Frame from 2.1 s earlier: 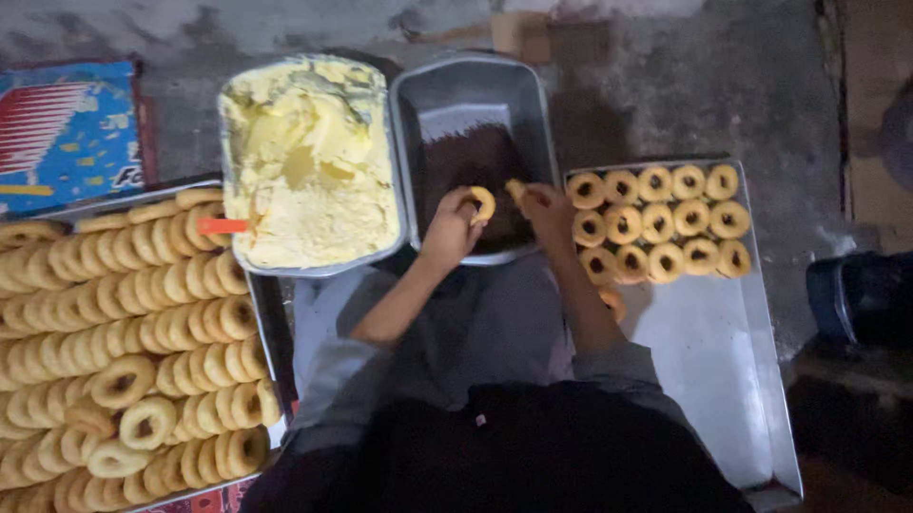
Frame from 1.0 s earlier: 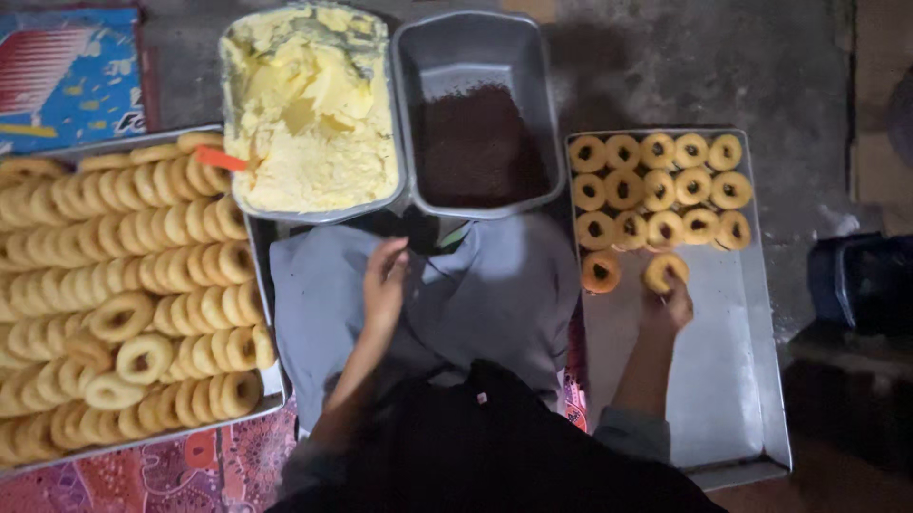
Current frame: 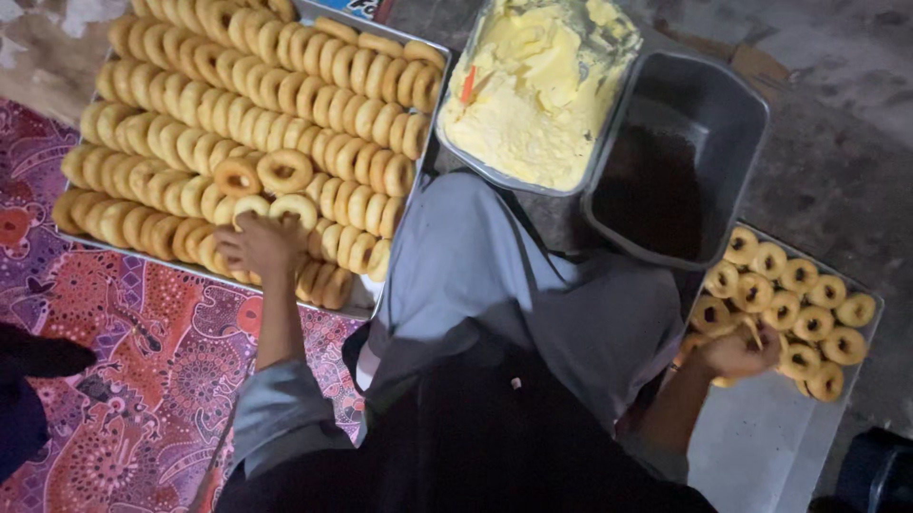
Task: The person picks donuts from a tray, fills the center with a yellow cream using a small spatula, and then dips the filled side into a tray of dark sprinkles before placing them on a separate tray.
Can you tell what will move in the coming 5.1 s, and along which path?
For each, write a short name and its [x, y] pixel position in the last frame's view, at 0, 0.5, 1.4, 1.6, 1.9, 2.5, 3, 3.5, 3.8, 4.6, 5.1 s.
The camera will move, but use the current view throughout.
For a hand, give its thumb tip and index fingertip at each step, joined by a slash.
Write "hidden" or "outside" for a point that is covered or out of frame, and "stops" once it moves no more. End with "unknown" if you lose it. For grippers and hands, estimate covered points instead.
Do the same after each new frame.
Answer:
pale irregular ring donut: [251, 212] [480, 240] [501, 246] [504, 249] [501, 249] [464, 238] [455, 239] [444, 211] [439, 195] [452, 199] [480, 189]
pale round ring donut: [292, 214] [516, 247] [550, 266] [552, 271] [552, 272] [584, 266] [533, 238] [502, 139] [453, 177] [505, 143] [529, 192]
left hand: [293, 222]/[249, 220] [475, 251]/[463, 250] [500, 245]/[507, 235] [501, 247]/[510, 237] [494, 244]/[505, 238] [467, 235]/[465, 221] [458, 232]/[459, 224] [417, 197]/[439, 194] [417, 184]/[440, 177] [427, 187]/[447, 180] [462, 183]/[481, 176]
right hand: [759, 314]/[777, 319] [516, 240]/[513, 225] [554, 260]/[553, 242] [557, 264]/[555, 244] [560, 266]/[557, 247] [605, 259]/[600, 245] [538, 253]/[545, 239] [494, 160]/[495, 140] [465, 204]/[460, 183] [493, 168]/[494, 151] [525, 217]/[521, 199]

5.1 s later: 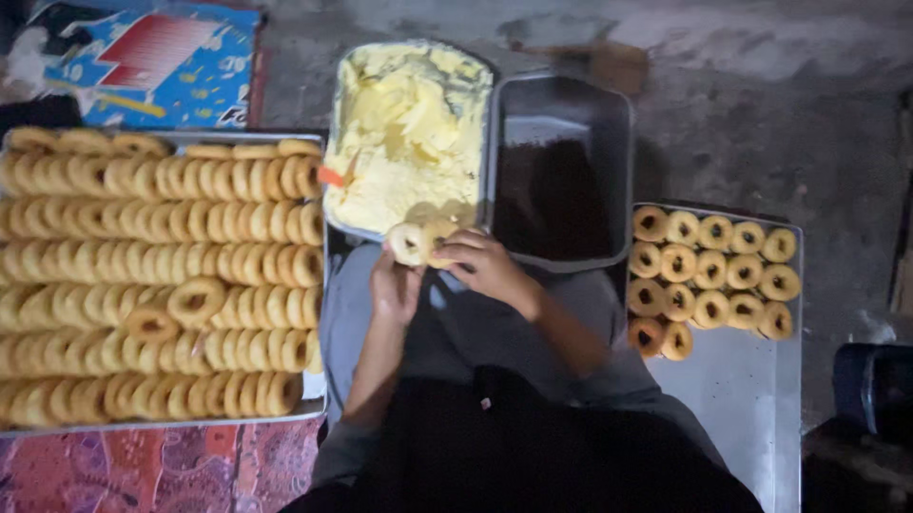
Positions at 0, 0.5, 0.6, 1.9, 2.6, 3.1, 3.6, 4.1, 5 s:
pale irregular ring donut: [408, 244] [533, 216] [544, 227] [535, 200] [567, 219] hidden hidden hidden hidden
pale round ring donut: [441, 241] [575, 212] [583, 210] [591, 197] [582, 214] [720, 340] [713, 343] stops
golden ring donut: [195, 299] [195, 299] [195, 299] [195, 299] [195, 299] [195, 299] [195, 299] [192, 292] [393, 286]
orange-brown ring donut: [151, 323] [151, 323] [151, 323] [151, 323] [151, 323] [151, 323] [151, 323] [151, 319] [406, 290]
left hand: [389, 243]/[407, 230] [525, 222]/[524, 214] [539, 228]/[541, 215] [512, 196]/[530, 194] [552, 207]/[562, 209] [454, 236]/[457, 228] [193, 351]/[194, 352] [187, 296]/[155, 310] [375, 286]/[403, 270]
right hand: [449, 262]/[438, 248] [570, 217]/[572, 205] [592, 206]/[589, 208] [620, 200]/[608, 188] [608, 209]/[595, 197] [734, 333]/[734, 331] [724, 340]/[736, 355] [630, 240]/[646, 236] [414, 275]/[418, 261]

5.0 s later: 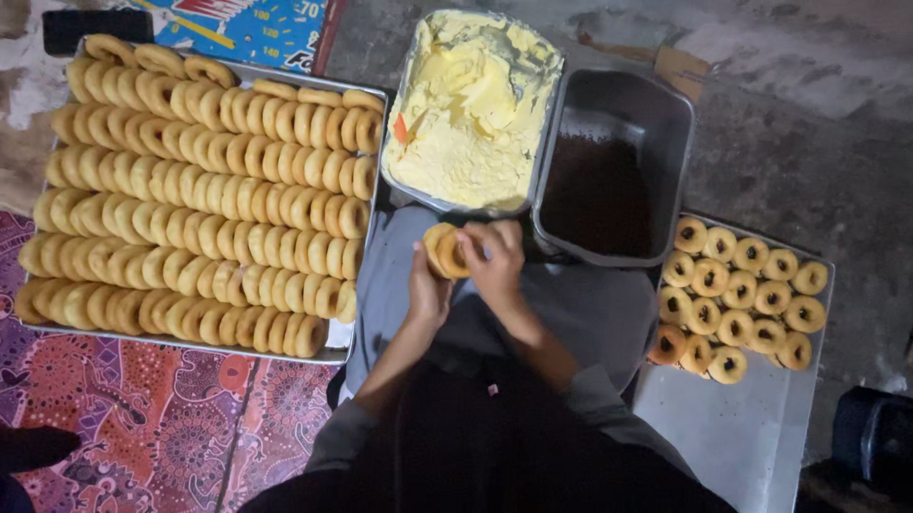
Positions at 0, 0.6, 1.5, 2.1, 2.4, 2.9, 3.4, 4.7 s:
golden ring donut: [438, 248] [411, 217] [428, 210] [551, 213] [585, 215] [592, 206] hidden hidden
orange-brown ring donut: [455, 252] [434, 184] [447, 212] [603, 212] [620, 211] [609, 194] [765, 330] [742, 363]
golden ring donut: [310, 336] [310, 336] [310, 336] [310, 336] [310, 336] [310, 336] [310, 336] [290, 317]
golden ring donut: [292, 335] [292, 335] [292, 335] [292, 335] [292, 335] [292, 335] [292, 335] [268, 314]
left hand: [418, 245]/[446, 235] [385, 216]/[410, 204] [409, 211]/[432, 201] [520, 209]/[538, 204] [577, 220]/[578, 210] [577, 192]/[596, 191] [473, 218]/[476, 204] [298, 326]/[278, 315]
right hand: [463, 239]/[469, 227] [435, 208]/[435, 191] [461, 228]/[460, 215] [599, 220]/[601, 208] [638, 211]/[633, 203] [635, 205]/[657, 187] [777, 337]/[775, 328] [455, 232]/[456, 212]

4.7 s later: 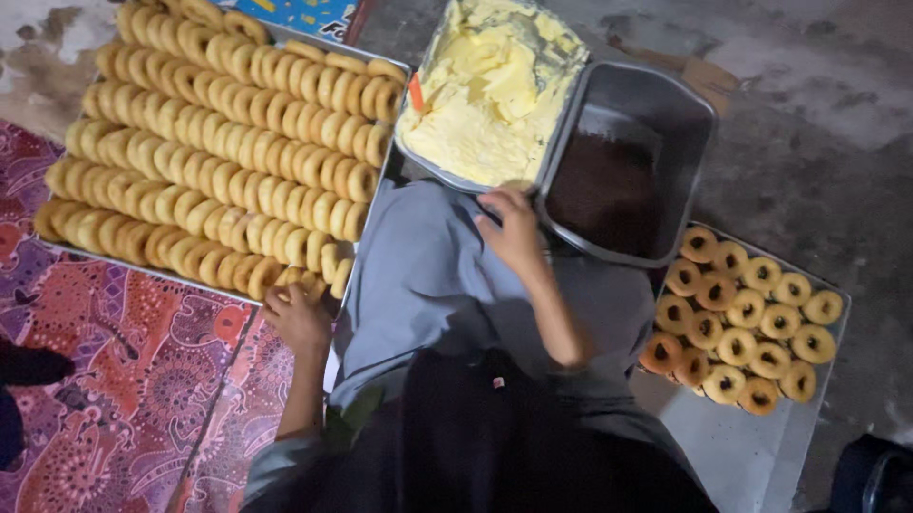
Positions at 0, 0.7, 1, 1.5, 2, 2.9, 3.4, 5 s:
golden ring donut: [310, 286] [451, 225] [440, 189] [471, 143] [479, 153] [640, 203] [646, 176] [780, 405]
golden ring donut: [290, 281] [409, 243] [414, 227] [427, 200] [439, 194] [596, 217] [608, 196] hidden
left hand: [315, 297]/[299, 285] [395, 238]/[398, 227] [390, 202]/[422, 206] [399, 182]/[427, 185] [407, 180]/[440, 181] [596, 209]/[592, 206] [591, 187]/[608, 183] [577, 197]/[579, 173]
right hand: [478, 220]/[482, 200] [453, 239]/[453, 220] [452, 196]/[448, 181] [466, 164]/[458, 150] [473, 166]/[468, 151] [661, 209]/[660, 196] [662, 190]/[680, 170] [784, 404]/[792, 394]

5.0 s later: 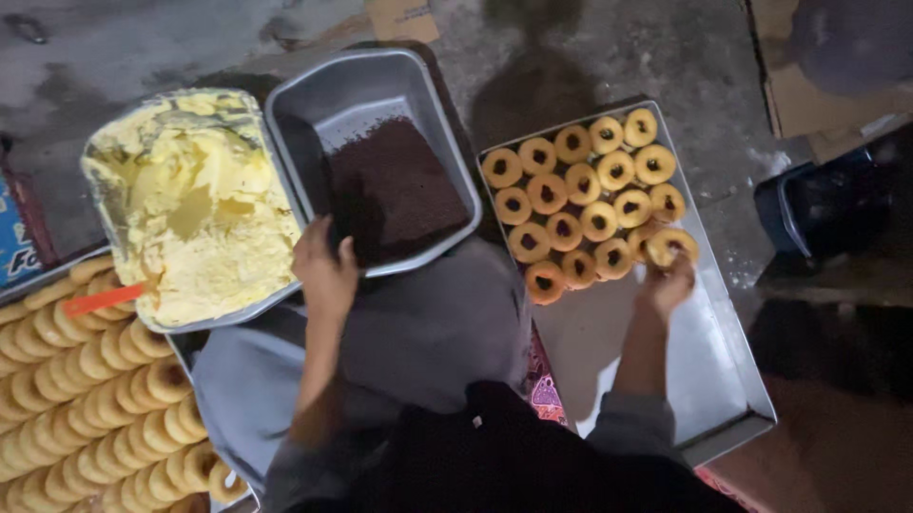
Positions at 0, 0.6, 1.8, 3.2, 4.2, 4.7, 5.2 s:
golden ring donut: [671, 249] [666, 231] stops
golden ring donut: outside outside [166, 495] [194, 266] [405, 204] [369, 202] [525, 228]
golden ring donut: outside outside outside [208, 329] [349, 229] [375, 219] hidden
gray tub of chocolate sprinkles: [374, 160] [374, 160] [350, 177] [360, 165] stops
left hand: [346, 239]/[327, 219] [302, 360]/[276, 345] [164, 494]/outside [176, 345]/[194, 320] [334, 235]/[344, 229] [353, 214]/[369, 206] [280, 275]/[270, 259]
right hand: [671, 249]/[672, 235] [576, 226]/[577, 225] [378, 249]/[377, 240] [202, 298]/[177, 293] [404, 223]/[398, 209] [388, 218]/[379, 205] [513, 256]/[518, 233]

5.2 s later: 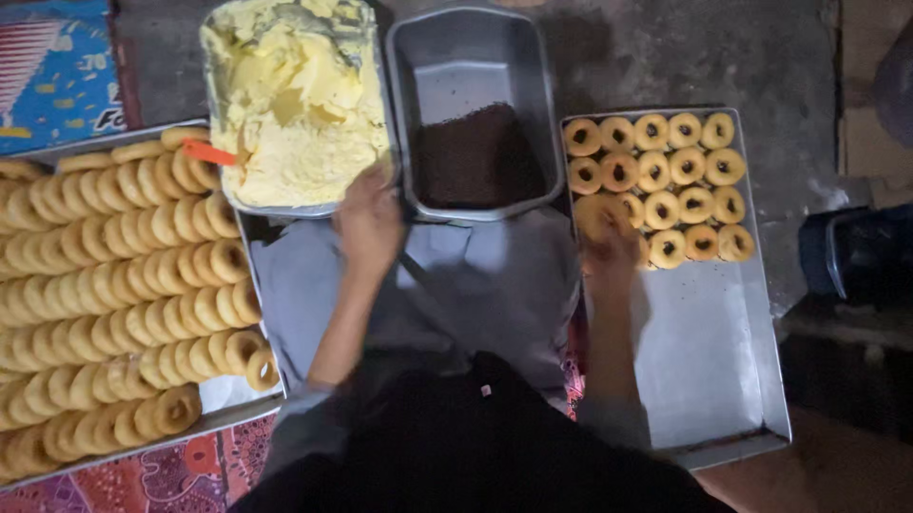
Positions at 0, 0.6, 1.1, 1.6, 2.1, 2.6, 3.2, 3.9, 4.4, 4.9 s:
golden ring donut: [601, 217] [603, 301] [594, 231] stops
golden ring donut: [177, 409] [173, 414] [180, 403] [199, 354] [415, 278] [409, 258] [321, 265] [295, 196] [310, 198] [482, 165]
golden ring donut: [148, 418] [145, 424] [168, 411] [189, 368] [409, 291] [412, 279] [306, 278] [297, 241] [308, 225] [432, 178]
narrow metal baking tray: [671, 282] [671, 282] [671, 282] [672, 278] [674, 229] [657, 215] stops
left hand: [384, 200]/[378, 182] [195, 394]/[150, 415] [201, 391]/[167, 414] [203, 347]/[170, 370] [419, 275]/[394, 264] [410, 247]/[400, 241] [284, 261]/[307, 255] [271, 245]/[287, 226] [280, 227]/[300, 210] [424, 178]/[438, 179]
right hand: [587, 239]/[596, 219] [606, 299]/[640, 301] [631, 295]/[659, 297] [713, 427]/[719, 443] [723, 378]/[715, 396] [568, 252]/[579, 227] [334, 288]/[313, 269] [308, 216]/[292, 208] [327, 222]/[311, 210] [478, 171]/[481, 159]

